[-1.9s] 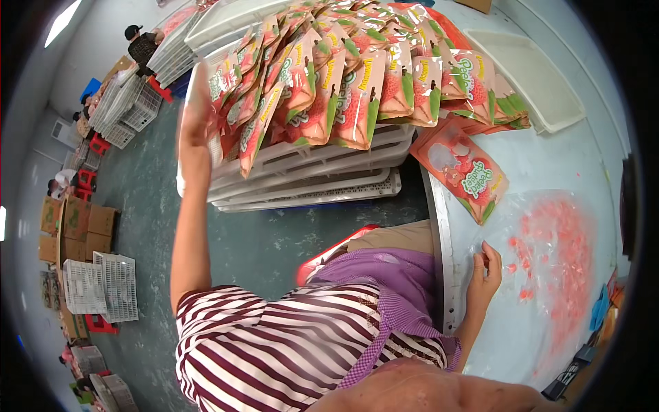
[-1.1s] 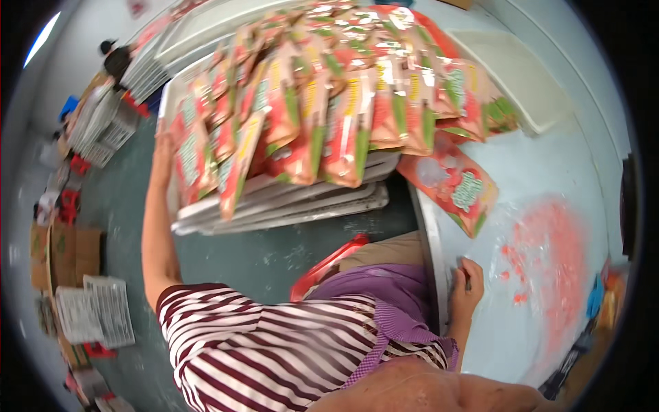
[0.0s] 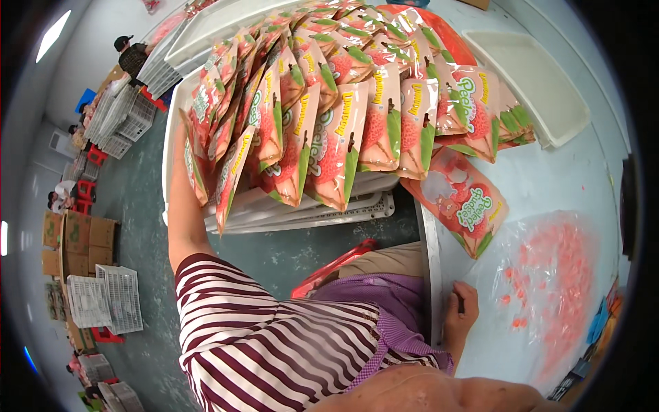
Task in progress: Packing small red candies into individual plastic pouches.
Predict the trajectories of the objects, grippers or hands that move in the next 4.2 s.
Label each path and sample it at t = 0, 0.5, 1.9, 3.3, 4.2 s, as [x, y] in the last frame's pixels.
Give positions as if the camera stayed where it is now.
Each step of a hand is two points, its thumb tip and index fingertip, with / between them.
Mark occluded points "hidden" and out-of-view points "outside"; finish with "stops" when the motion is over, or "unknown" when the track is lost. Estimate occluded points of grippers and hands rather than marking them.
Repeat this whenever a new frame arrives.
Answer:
pink lychee candy pouch: [461, 201] [461, 201] [461, 201] [476, 232] [470, 250]
left hand: [176, 109]/[190, 107] [176, 133]/[196, 123] [108, 201]/[124, 132] [441, 256]/[445, 253] [445, 294]/[444, 285]
right hand: [453, 296]/[454, 287] [453, 294]/[454, 285] [445, 289]/[449, 283] [460, 283]/[457, 276] [450, 285]/[450, 293]

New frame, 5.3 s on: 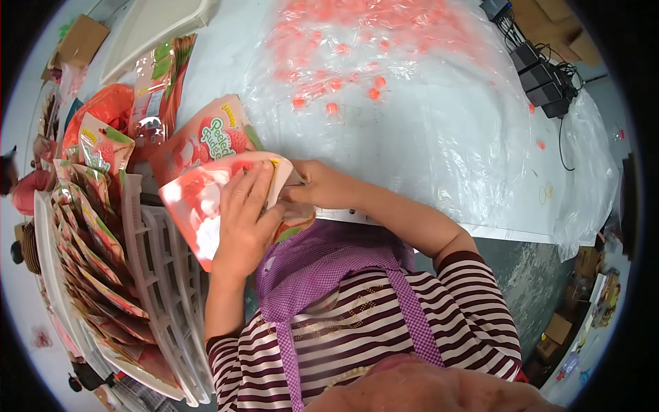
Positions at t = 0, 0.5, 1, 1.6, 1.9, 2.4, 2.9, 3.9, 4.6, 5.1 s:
pink lychee candy pouch: [229, 204] [219, 175] [225, 161] stops
large clear plastic bag of red candies: [376, 67] [376, 67] [379, 71] [369, 77] [374, 73] [385, 79] stops
left hand: [273, 218]/[270, 207] [260, 173]/[253, 170] [257, 154]/[252, 157] [257, 163]/[251, 168] [257, 160]/[250, 164] [254, 155]/[246, 159] stops
right hand: [284, 191]/[278, 181] [287, 158]/[285, 135] [417, 95]/[418, 87] [387, 20]/[399, 14] [386, 54]/[390, 46] [437, 80]/[437, 65] [446, 130]/[453, 104] [435, 116]/[434, 103] [481, 119]/[477, 110] [423, 106]/[420, 88]

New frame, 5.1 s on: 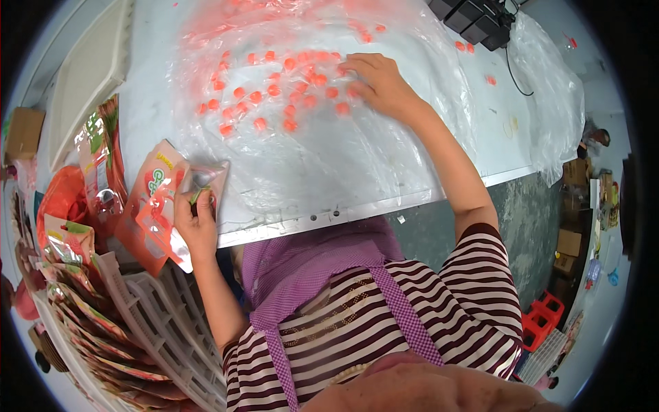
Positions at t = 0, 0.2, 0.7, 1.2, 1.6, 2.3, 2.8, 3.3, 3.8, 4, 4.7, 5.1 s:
right hand: [355, 85]/[347, 67] [355, 89]/[348, 75] [349, 99]/[350, 71] [334, 89]/[331, 51] [355, 90]/[350, 78] [325, 107]/[318, 87] [337, 98]/[333, 82] [319, 90]/[314, 75] [342, 92]/[337, 85] [335, 79]/[329, 70] [309, 98]/[301, 90] [339, 106]/[331, 99]

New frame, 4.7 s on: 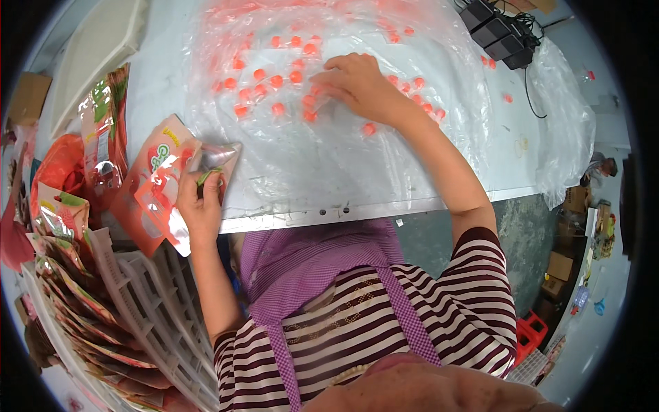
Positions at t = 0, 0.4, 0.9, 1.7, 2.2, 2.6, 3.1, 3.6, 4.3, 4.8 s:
pink lychee candy pouch: [185, 193] [185, 193] [186, 190] [253, 195] [305, 165] [307, 168] [301, 169] [323, 177] [330, 195] [340, 202]
handful of wrapped red candies: hidden hidden [371, 104] [383, 131] [426, 116] [359, 131] [359, 152] [377, 174] [346, 191] [341, 197]
left hand: [211, 174]/[207, 179] [213, 175]/[207, 180] [214, 172]/[209, 178] [267, 205]/[255, 199] [345, 173]/[341, 158] [349, 168]/[348, 153] [348, 175]/[348, 163] [350, 194]/[341, 186] [332, 223]/[321, 207] [334, 227]/[325, 227]
right hand: [331, 90]/[323, 81] [360, 102]/[353, 95] [364, 98]/[353, 75] [372, 129]/[377, 124] [436, 92]/[430, 99] [376, 118]/[366, 114] [363, 148]/[355, 137] [389, 225]/[372, 172] [345, 271]/[352, 223] [355, 255]/[351, 247]

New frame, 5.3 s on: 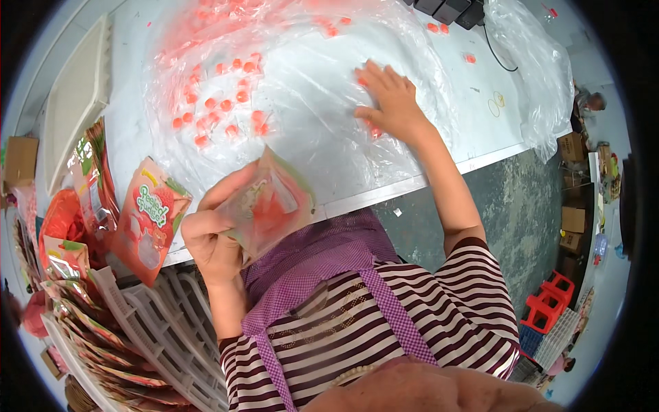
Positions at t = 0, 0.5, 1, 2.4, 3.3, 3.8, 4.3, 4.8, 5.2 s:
pink lychee candy pouch: [265, 206] [285, 205] [298, 182] [293, 189] [261, 255] [238, 260] [203, 270] [196, 287] [190, 296]
handful of wrapped red candies: [378, 106] [376, 107] [376, 131] [313, 177] hidden hidden hidden hidden hidden
left hand: [237, 220]/[228, 218] [264, 224]/[258, 230] [293, 200]/[282, 203] [318, 195]/[313, 195] [282, 282]/[291, 231] [277, 327]/[211, 254] [215, 298]/[177, 277] [196, 313]/[190, 292] [179, 318]/[176, 298]
right hand: [357, 111]/[361, 72] [360, 124]/[357, 86] [362, 137]/[366, 121] [324, 196]/[318, 163] [317, 280]/[299, 278] [289, 281]/[258, 279] [238, 269]/[207, 254] [208, 258]/[198, 247] [191, 257]/[182, 250]

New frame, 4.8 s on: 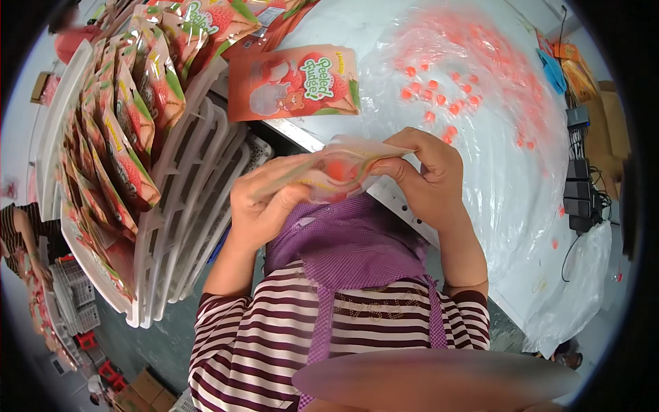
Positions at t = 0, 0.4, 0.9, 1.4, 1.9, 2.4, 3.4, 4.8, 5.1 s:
pink lychee candy pouch: [332, 171] [318, 171] [320, 171] [314, 204] [317, 241] [329, 227] [24, 276] [101, 220] [96, 217]
left hand: [303, 187]/[308, 166] [284, 172]/[290, 156] [306, 186]/[300, 166] [318, 213]/[318, 200] [321, 250]/[319, 235] [322, 245]/[321, 218] [26, 303]/[18, 293] [72, 219]/[72, 212] [70, 214]/[70, 208]
right hand: [375, 168]/[380, 153] [366, 151]/[369, 139] [348, 171]/[348, 158] [362, 189]/[359, 182] [364, 205]/[350, 210] [359, 200]/[351, 208] [331, 170]/[320, 162] [353, 184]/[345, 174] [348, 185]/[341, 175]

